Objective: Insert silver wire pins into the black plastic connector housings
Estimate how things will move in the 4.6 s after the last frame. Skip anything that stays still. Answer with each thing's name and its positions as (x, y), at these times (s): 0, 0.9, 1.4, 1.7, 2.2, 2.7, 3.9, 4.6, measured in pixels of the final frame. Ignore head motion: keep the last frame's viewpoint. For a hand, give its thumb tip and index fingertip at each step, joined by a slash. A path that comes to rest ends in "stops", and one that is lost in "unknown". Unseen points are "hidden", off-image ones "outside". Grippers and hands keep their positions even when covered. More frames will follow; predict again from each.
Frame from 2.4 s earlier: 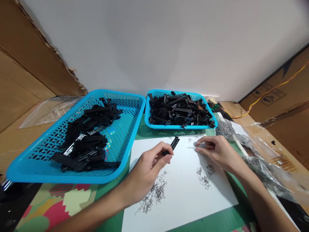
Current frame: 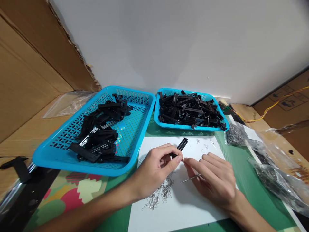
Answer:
black plastic connector housing: (181, 146) (174, 141) (175, 141) (177, 143) (177, 144) (178, 145) (184, 149) (184, 151)
thin metal pick tool: (192, 178) (185, 176) (194, 175) (193, 175) (197, 172) (199, 166) (202, 161) (200, 173)
left hand: (184, 155)/(184, 164) (177, 149)/(180, 153) (178, 150)/(181, 154) (180, 152)/(182, 157) (180, 153)/(183, 158) (181, 154)/(184, 159) (188, 165)/(190, 165) (186, 164)/(187, 169)
right hand: (191, 165)/(185, 163) (182, 173)/(175, 177) (194, 171)/(189, 178) (189, 171)/(186, 173) (188, 167)/(189, 174) (192, 161)/(190, 161) (189, 159)/(191, 166) (190, 165)/(185, 163)

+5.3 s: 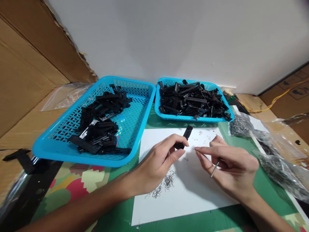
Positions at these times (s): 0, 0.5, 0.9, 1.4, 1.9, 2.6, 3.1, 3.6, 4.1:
black plastic connector housing: (185, 136) (189, 144) (188, 144) (189, 147) (191, 148) (183, 147) (178, 152) (176, 154) (183, 141)
thin metal pick tool: (215, 169) (209, 182) (207, 181) (210, 184) (203, 172) (199, 149) (197, 136) (191, 142) (210, 129)
silver wire pin: (193, 148) (189, 155) hidden hidden hidden hidden hidden hidden hidden
left hand: (184, 150)/(189, 149) (190, 159)/(183, 143) (190, 159)/(183, 145) (190, 162)/(182, 148) (190, 156)/(183, 157) (179, 151)/(179, 152) (180, 156)/(179, 155) (179, 155)/(182, 157) (179, 146)/(178, 143)
right hand: (199, 155)/(194, 154) (196, 159)/(190, 160) (192, 161)/(188, 162) (190, 163)/(189, 170) (189, 160)/(187, 162) (198, 141)/(187, 140) (186, 143)/(185, 149) (183, 148)/(179, 153) (206, 133)/(200, 137)

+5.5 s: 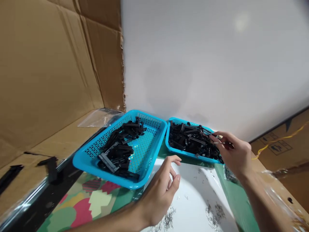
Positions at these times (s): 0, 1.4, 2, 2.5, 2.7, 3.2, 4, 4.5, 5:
black plastic connector housing: hidden (179, 156) (183, 163) (184, 172) (190, 173) (190, 173) (190, 171) (194, 172) (195, 176)
thin metal pick tool: (217, 143) (188, 157) (196, 195) (213, 182) (214, 181) (211, 177) (214, 186) (207, 211) (207, 212)
left hand: (179, 175)/(180, 165) (170, 160)/(177, 169) (182, 166)/(185, 168) (192, 181)/(191, 184) (192, 181)/(196, 183) (193, 181)/(193, 186) (192, 178)/(193, 184) (190, 180)/(187, 176) (190, 183)/(187, 180)
right hand: (213, 137)/(213, 137) (182, 156)/(181, 158) (194, 194)/(187, 193) (198, 183)/(199, 187) (195, 182)/(197, 184) (193, 180)/(193, 182) (197, 180)/(196, 184) (196, 189)/(194, 193) (198, 190)/(199, 202)

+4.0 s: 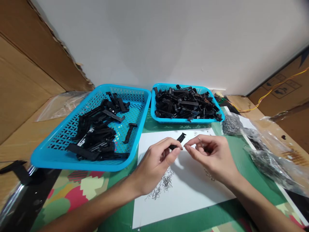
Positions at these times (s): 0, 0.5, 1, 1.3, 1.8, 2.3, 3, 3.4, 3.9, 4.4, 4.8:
black plastic connector housing: (178, 140) (182, 141) (184, 144) (185, 146) (184, 145) (183, 150) (180, 149) (179, 152) (178, 153) (174, 137) (174, 136)
thin metal pick tool: (205, 149) (198, 174) (198, 175) (199, 176) (204, 173) (201, 163) (197, 145) (195, 136) (190, 140) (213, 120) (207, 136)
silver wire pin: (183, 147) (179, 153) hidden hidden hidden hidden hidden hidden hidden hidden hidden
left hand: (180, 147)/(183, 152) (177, 150)/(175, 147) (178, 153)/(174, 150) (177, 155)/(176, 153) (179, 155)/(175, 154) (177, 147)/(178, 156) (177, 152)/(179, 150) (179, 156)/(180, 154) (178, 156)/(180, 156) (173, 146)/(172, 143) (174, 146)/(174, 145)
right hand: (186, 148)/(186, 151) (185, 156)/(183, 162) (187, 157)/(189, 168) (188, 160)/(187, 166) (187, 161)/(185, 167) (188, 155)/(182, 158) (188, 143)/(178, 143) (186, 143)/(186, 145) (180, 147)/(181, 153) (208, 127)/(202, 128) (200, 141)/(200, 142)

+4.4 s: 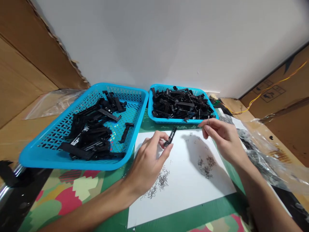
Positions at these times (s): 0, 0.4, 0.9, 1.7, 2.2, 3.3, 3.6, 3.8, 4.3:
black plastic connector housing: (170, 137) (171, 136) (178, 151) (178, 155) (179, 156) (181, 155) (178, 151) (177, 149) hidden
thin metal pick tool: (207, 121) (202, 137) (198, 141) (192, 146) (191, 145) (194, 136) (193, 135) (190, 121) (183, 91)
left hand: (170, 146)/(169, 143) (171, 146)/(170, 145) (179, 161)/(181, 149) (184, 163)/(184, 156) (184, 166)/(184, 156) (181, 162)/(185, 156) (178, 156)/(182, 150) (173, 148)/(175, 144) (166, 144)/(169, 147)
right hand: (203, 127)/(197, 129) (196, 141)/(196, 142) (191, 142)/(189, 144) (184, 146)/(189, 154) (183, 147)/(187, 157) (186, 140)/(189, 143) (192, 137)/(189, 139) (185, 150)/(178, 148) (181, 92)/(179, 95)

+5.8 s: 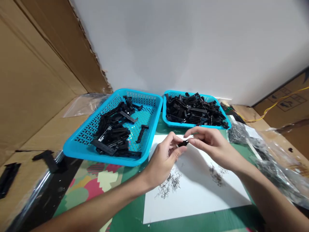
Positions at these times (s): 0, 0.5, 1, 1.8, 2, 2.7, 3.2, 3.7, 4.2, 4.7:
black plastic connector housing: (183, 143) (179, 146) (179, 145) (176, 135) (177, 133) (181, 135) (186, 137) (190, 140) (185, 137) (185, 134)
thin metal pick tool: (193, 139) (189, 156) (188, 151) (193, 155) (186, 162) (199, 138) (201, 141) (202, 142) (203, 152) (206, 154)
silver wire pin: hidden hidden hidden hidden hidden (187, 144) (187, 146) (187, 150) (184, 150) (189, 146)
left hand: (187, 145)/(183, 147) (178, 140)/(180, 140) (177, 146)/(181, 136) (176, 136)/(175, 136) (181, 140)/(178, 138) (189, 145)/(187, 143) (190, 145)/(186, 151) (191, 146)/(186, 155) (187, 143)/(185, 151) (185, 144)/(186, 147)
right hand: (188, 140)/(187, 141) (189, 158)/(183, 160) (183, 150)/(179, 144) (189, 157)/(192, 160) (184, 165)/(182, 166) (190, 143)/(189, 147) (188, 147)/(188, 150) (186, 150)/(187, 148) (188, 151)/(186, 149) (194, 149)/(192, 150)

